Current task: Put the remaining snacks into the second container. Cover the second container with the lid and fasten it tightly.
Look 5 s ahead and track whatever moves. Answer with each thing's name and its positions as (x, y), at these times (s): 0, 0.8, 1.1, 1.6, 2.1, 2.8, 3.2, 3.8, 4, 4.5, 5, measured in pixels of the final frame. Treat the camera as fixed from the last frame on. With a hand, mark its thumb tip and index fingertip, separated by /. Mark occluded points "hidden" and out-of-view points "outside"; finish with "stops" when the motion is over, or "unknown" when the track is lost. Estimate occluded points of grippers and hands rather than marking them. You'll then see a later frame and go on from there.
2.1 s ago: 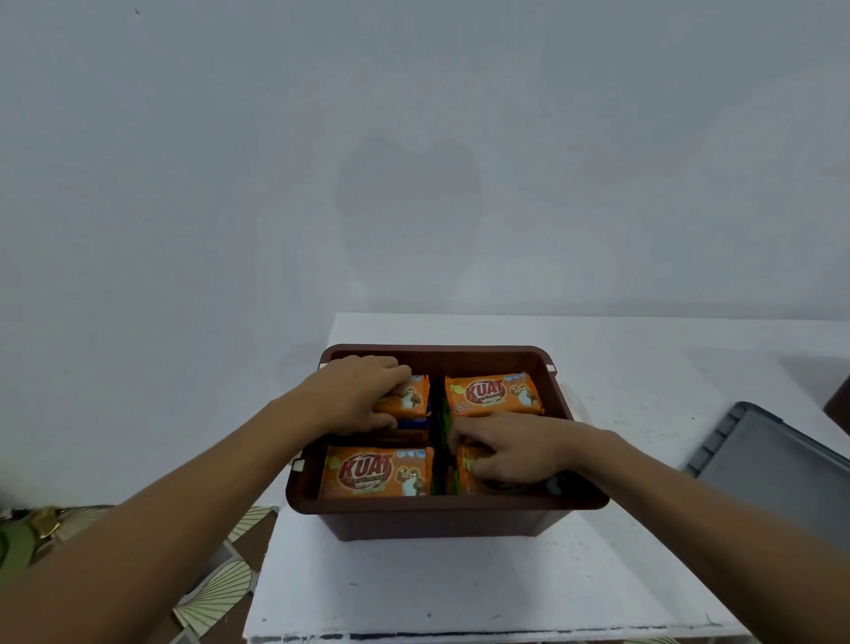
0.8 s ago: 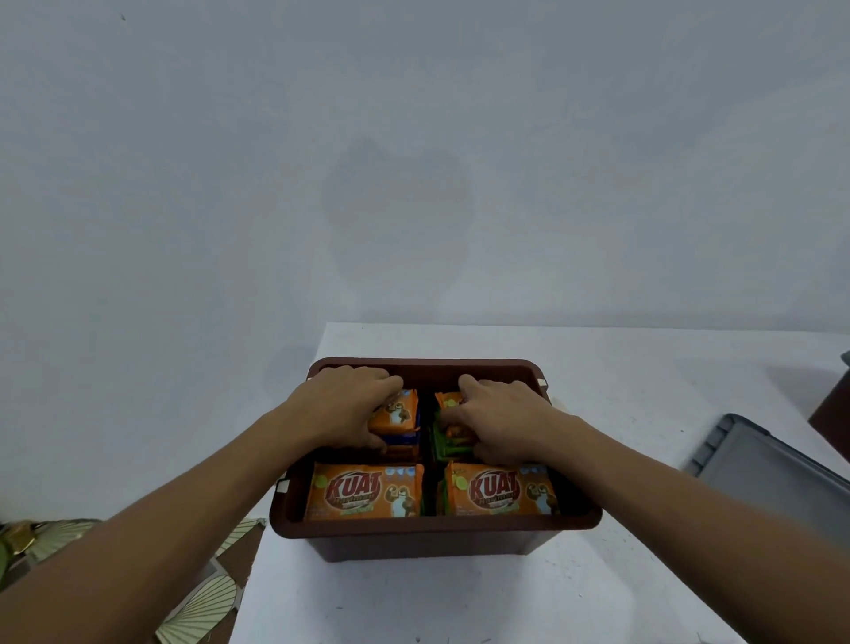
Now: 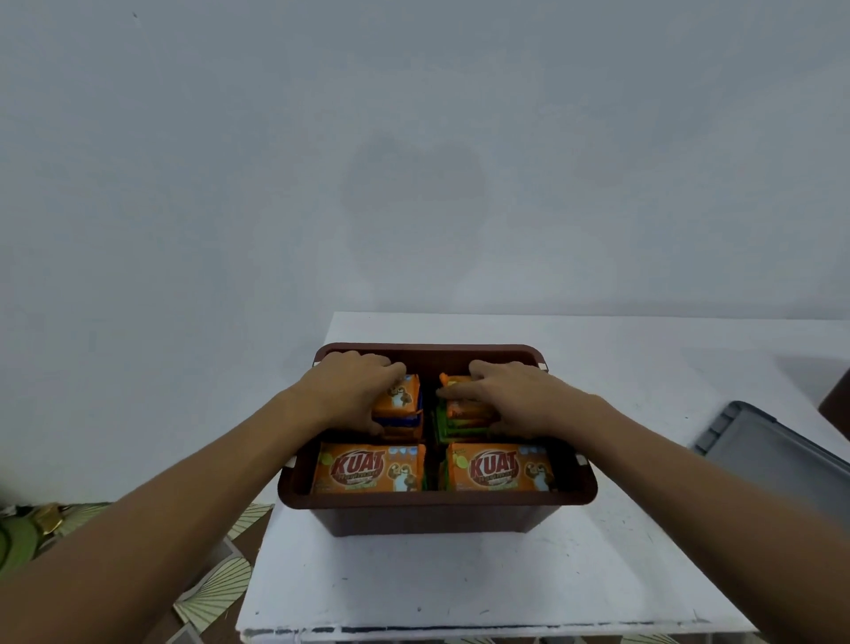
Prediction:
brown plastic container of snacks: (436, 445) (436, 445) (436, 445) (436, 445) (436, 445) (436, 445) (436, 445) (436, 445) (433, 500) (529, 499) (604, 487)
gray plastic lid: (784, 469) (784, 469) outside (833, 539) (848, 539) (775, 357) (486, 405) (434, 426) (434, 427) (545, 423) (636, 411)
left hand: (392, 430)/(402, 373) (673, 420)/(652, 403) (750, 531)/(691, 473) (702, 510)/(661, 448) (687, 479)/(646, 438) (498, 242)/(533, 278) (342, 378)/(341, 335) (331, 400)/(297, 366) (333, 406)/(306, 372) (431, 400)/(384, 360) (483, 370)/(488, 381)
right hand: (477, 425)/(435, 382) (792, 515)/(773, 489) outside outside/(843, 504) outside outside/(833, 358) (618, 412)/(606, 354) (547, 414)/(564, 380) (544, 418)/(558, 396) (633, 416)/(627, 403) (702, 402)/(703, 400)

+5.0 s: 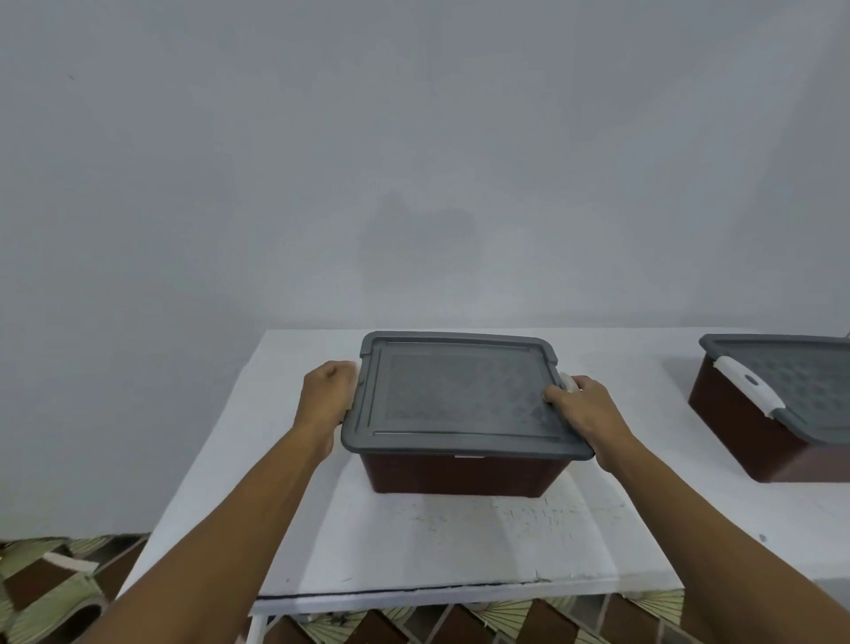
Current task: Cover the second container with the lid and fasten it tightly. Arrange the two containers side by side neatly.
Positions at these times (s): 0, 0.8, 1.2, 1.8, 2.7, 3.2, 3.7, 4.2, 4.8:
brown plastic container of snacks: (462, 467) (461, 469) (462, 468) (463, 467) (469, 365) (469, 341) (482, 339) (497, 344) (497, 344)
gray plastic lid: (462, 393) (466, 394) (468, 395) (465, 395) (468, 312) (468, 292) (475, 291) (499, 298) (499, 298)
brown container with gray lid and white latches: (784, 405) (784, 405) (784, 405) (784, 405) (784, 405) (784, 405) (784, 405) (789, 412) (681, 404)
left hand: (355, 368)/(361, 378) (383, 367)/(374, 347) (389, 368)/(375, 354) (397, 374)/(378, 354) (411, 307)/(404, 319) (424, 295)/(417, 303) (493, 317)/(496, 321) (763, 376)/(741, 386) (677, 370)/(646, 362)
right hand: (546, 391)/(553, 391) (545, 389)/(561, 382) (563, 386)/(556, 390) (538, 386)/(552, 364) (535, 321)/(526, 323) (537, 299)/(525, 305) (598, 327)/(594, 323) (830, 387)/(816, 384) outside/(814, 401)

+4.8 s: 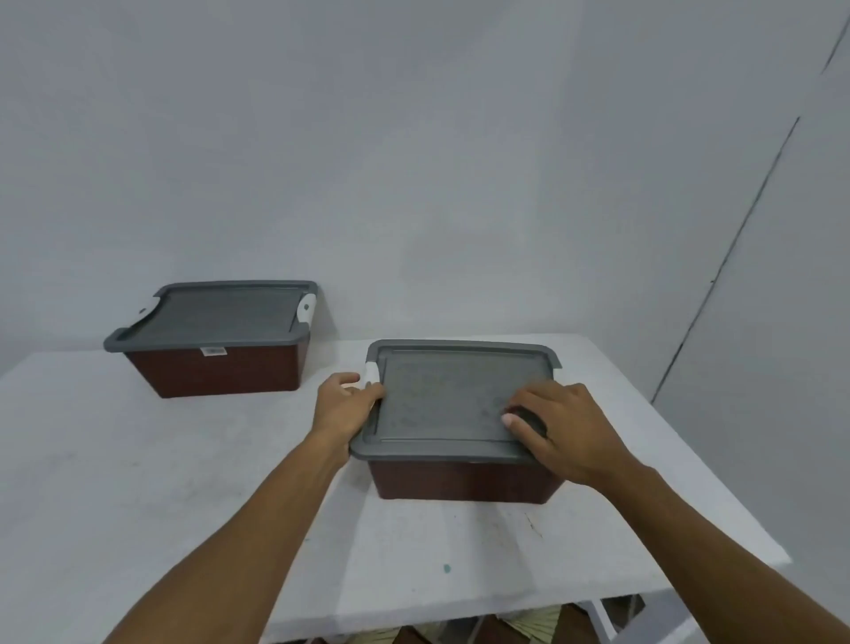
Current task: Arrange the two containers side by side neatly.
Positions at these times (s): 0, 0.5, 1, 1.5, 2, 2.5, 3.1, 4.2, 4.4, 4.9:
brown plastic container of snacks: (220, 365) (220, 365) (220, 365) (220, 365) (220, 365) (184, 360) (189, 360) (199, 365) (201, 366) (186, 363)
gray plastic lid: (222, 315) (222, 315) (222, 315) (222, 315) (222, 315) (192, 307) (188, 305) (191, 310) (191, 310) (181, 309)
brown container with gray lid and white latches: (462, 417) (398, 406) (399, 361) (383, 336) (376, 322) (378, 322) (369, 318) (373, 324) (372, 325) (359, 320)
left hand: (382, 384)/(363, 376) (353, 420)/(324, 386) (366, 380)/(342, 350) (335, 353)/(315, 346) (329, 336)/(312, 326) (278, 338)/(277, 318) (271, 340)/(277, 304) (196, 326)/(185, 315) (195, 326)/(185, 315) (224, 340)/(231, 336)
right hand: (508, 415)/(508, 412) (439, 438)/(446, 399) (435, 378)/(436, 359) (417, 346)/(409, 336) (404, 330)/(399, 322) (365, 338)/(381, 326) (304, 316)/(305, 302) (389, 319)/(405, 313) (391, 319)/(406, 314) (324, 344)/(331, 326)

